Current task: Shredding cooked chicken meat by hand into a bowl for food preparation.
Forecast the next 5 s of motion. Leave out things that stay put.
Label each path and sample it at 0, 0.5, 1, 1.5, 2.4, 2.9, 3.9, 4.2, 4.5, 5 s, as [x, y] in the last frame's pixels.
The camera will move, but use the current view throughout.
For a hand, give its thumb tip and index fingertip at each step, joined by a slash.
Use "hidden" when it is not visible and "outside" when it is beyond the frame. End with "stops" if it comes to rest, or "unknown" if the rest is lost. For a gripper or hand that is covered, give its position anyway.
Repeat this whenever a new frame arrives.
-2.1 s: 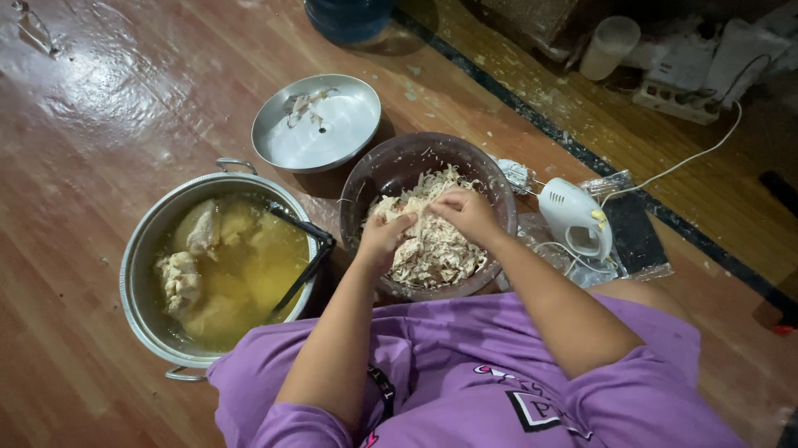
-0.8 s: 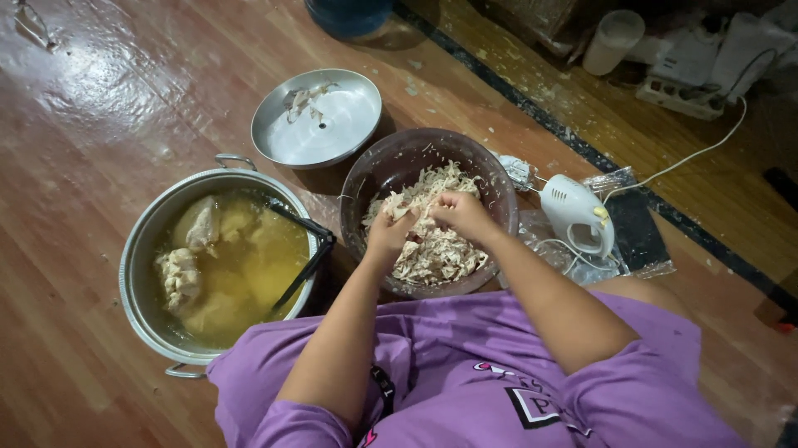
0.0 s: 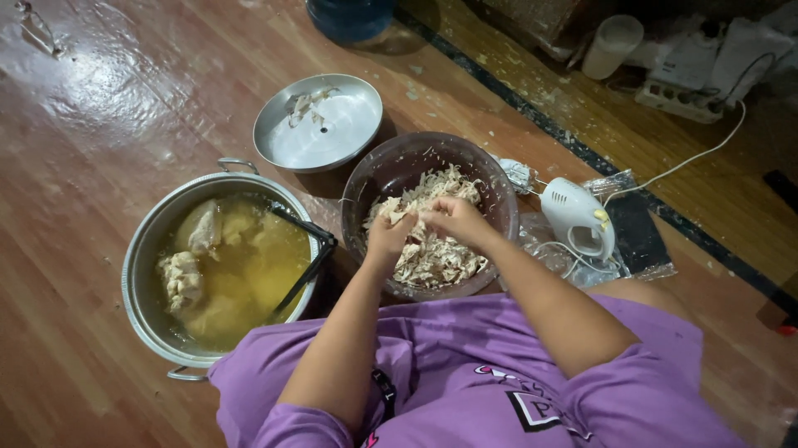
left hand: [410, 214]/[399, 216] [412, 221]/[409, 218] [412, 211]/[408, 220] [409, 221]/[403, 211] [411, 215]/[405, 232] [413, 217]/[406, 209] [413, 220]/[396, 198] [409, 224]/[391, 195] [407, 214]/[395, 192] [410, 218]/[408, 204]
right hand: [430, 212]/[427, 210] [428, 215]/[427, 209] [428, 212]/[428, 208] [429, 211]/[428, 206] [425, 207]/[427, 204] [429, 209]/[435, 208] [442, 209]/[437, 193] [429, 218]/[428, 210] [429, 215]/[423, 198] [423, 212]/[423, 202]

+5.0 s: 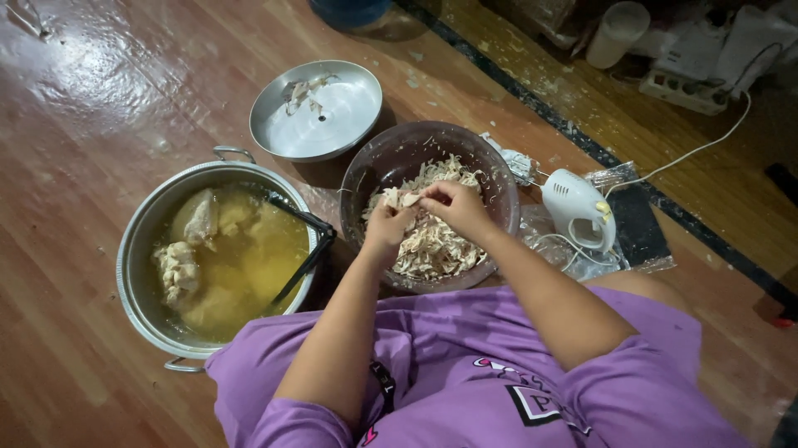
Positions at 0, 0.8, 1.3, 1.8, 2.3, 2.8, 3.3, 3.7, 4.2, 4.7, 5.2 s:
left hand: [410, 211]/[409, 196] [407, 208]/[404, 200] [412, 205]/[410, 216] [407, 203]/[408, 209] [413, 203]/[407, 215] [411, 207]/[405, 209] [406, 212]/[405, 210] [408, 211]/[405, 207] [407, 211]/[402, 208] [403, 206]/[407, 194] [395, 205]/[395, 190]
right hand: [424, 205]/[423, 195] [426, 214]/[426, 205] [427, 208]/[427, 206] [427, 205]/[430, 205] [427, 210]/[426, 203] [425, 208]/[431, 206] [430, 203]/[436, 198] [436, 203]/[441, 198] [440, 194]/[445, 190] [440, 198]/[438, 188] [441, 194]/[442, 184]

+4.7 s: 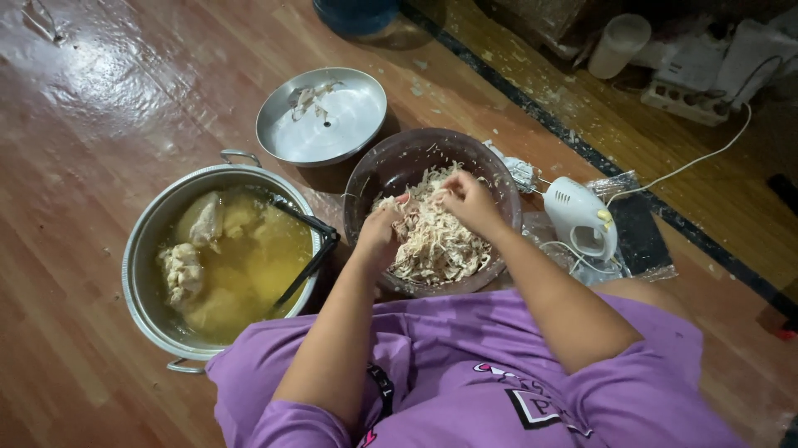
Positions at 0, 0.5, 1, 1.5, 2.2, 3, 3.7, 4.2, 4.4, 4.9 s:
left hand: [406, 210]/[409, 199] [398, 210]/[398, 195] [412, 213]/[405, 201] [410, 215]/[398, 200] [406, 216]/[399, 206] [407, 217]/[395, 205] [409, 257]/[399, 260] [393, 263]/[378, 268] [388, 272]/[378, 270] [408, 225]/[396, 214]
right hand: [441, 202]/[440, 192] [443, 199]/[444, 189] [439, 206]/[440, 197] [427, 219]/[427, 214] [423, 214]/[425, 214] [440, 202]/[438, 196] [440, 212]/[441, 207] [368, 229]/[372, 209] [382, 203]/[386, 201] [445, 190]/[439, 181]

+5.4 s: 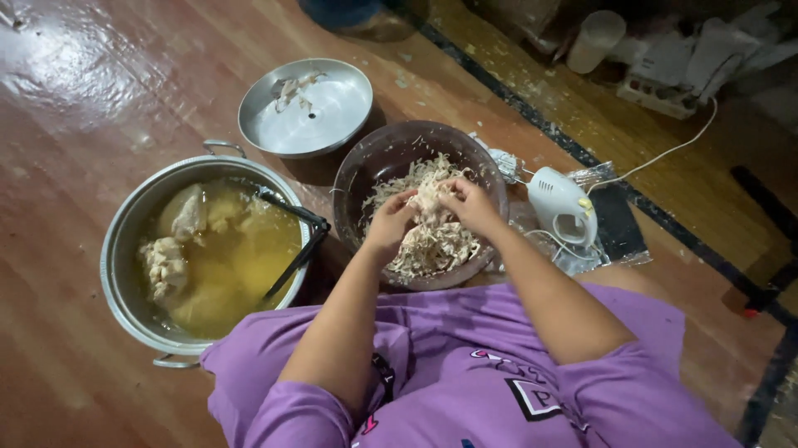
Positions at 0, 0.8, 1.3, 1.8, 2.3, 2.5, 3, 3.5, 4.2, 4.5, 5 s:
clump of shredded chicken: [429, 199] [431, 200] [428, 198] [415, 205] [413, 207] [414, 206] [406, 202] [388, 207] [416, 200] [421, 195] [421, 193]
left hand: [415, 202]/[414, 191] [410, 206]/[410, 192] [417, 208]/[414, 201] [398, 200]/[406, 200] [422, 210]/[406, 203] [416, 210]/[404, 203] [387, 201]/[377, 192] [387, 209]/[389, 202] [419, 208]/[415, 199] [417, 204]/[420, 205] [406, 203]/[402, 198]
right hand: [440, 200]/[440, 185] [453, 189]/[453, 185] [433, 210]/[437, 196] [433, 209]/[434, 198] [430, 217]/[430, 210] [430, 218]/[429, 211] [428, 201]/[429, 196] [346, 93]/[340, 86] [430, 208]/[430, 199] [442, 197]/[443, 194] [437, 192]/[434, 182]

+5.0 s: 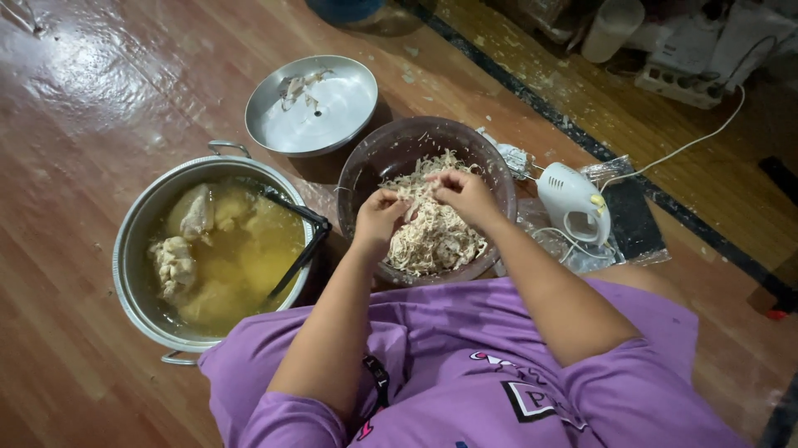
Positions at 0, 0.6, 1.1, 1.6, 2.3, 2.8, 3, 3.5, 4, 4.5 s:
clump of shredded chicken: [418, 193] [413, 195] [402, 191] hidden hidden hidden hidden hidden hidden hidden
small chicken piece: hidden hidden hidden hidden [434, 212] [420, 198] [414, 201] [415, 199] [406, 195] [409, 201]
left hand: [403, 204]/[399, 198] [407, 205]/[406, 196] [401, 199]/[397, 193] [396, 211]/[390, 198] [426, 218]/[420, 217] [411, 206]/[414, 205] [410, 205]/[413, 214] [407, 203]/[403, 197] [406, 205]/[402, 195] [407, 203]/[396, 193]
right hand: [432, 192]/[430, 182] [423, 199]/[420, 189] [427, 199]/[424, 179] [440, 218]/[450, 202] [443, 214]/[444, 205] [438, 195]/[440, 191] [425, 206]/[428, 203] [429, 198]/[431, 191] [433, 196]/[433, 183] [426, 198]/[425, 191]

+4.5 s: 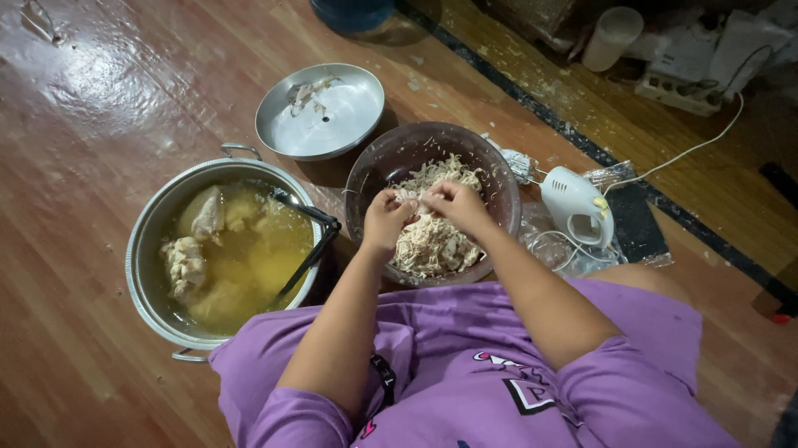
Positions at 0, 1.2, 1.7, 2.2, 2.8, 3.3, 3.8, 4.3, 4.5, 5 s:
small chicken piece: hidden hidden hidden [452, 215] [422, 205] [415, 204] [417, 204] [415, 206] [402, 205] hidden
left hand: [411, 204]/[400, 195] [412, 207]/[406, 196] [398, 217]/[393, 201] [408, 220]/[400, 211] [418, 212]/[421, 211] [412, 210]/[412, 205] [409, 210]/[399, 197] [407, 210]/[404, 205] [402, 210]/[398, 202] [402, 214]/[398, 206]
right hand: [429, 199]/[429, 192] [430, 197]/[434, 195] [443, 228]/[455, 218] [453, 225]/[457, 220] [431, 206]/[432, 200] [426, 205]/[427, 205] [432, 198]/[433, 200] [426, 204]/[423, 199] [433, 199]/[435, 195] [469, 253]/[473, 252]

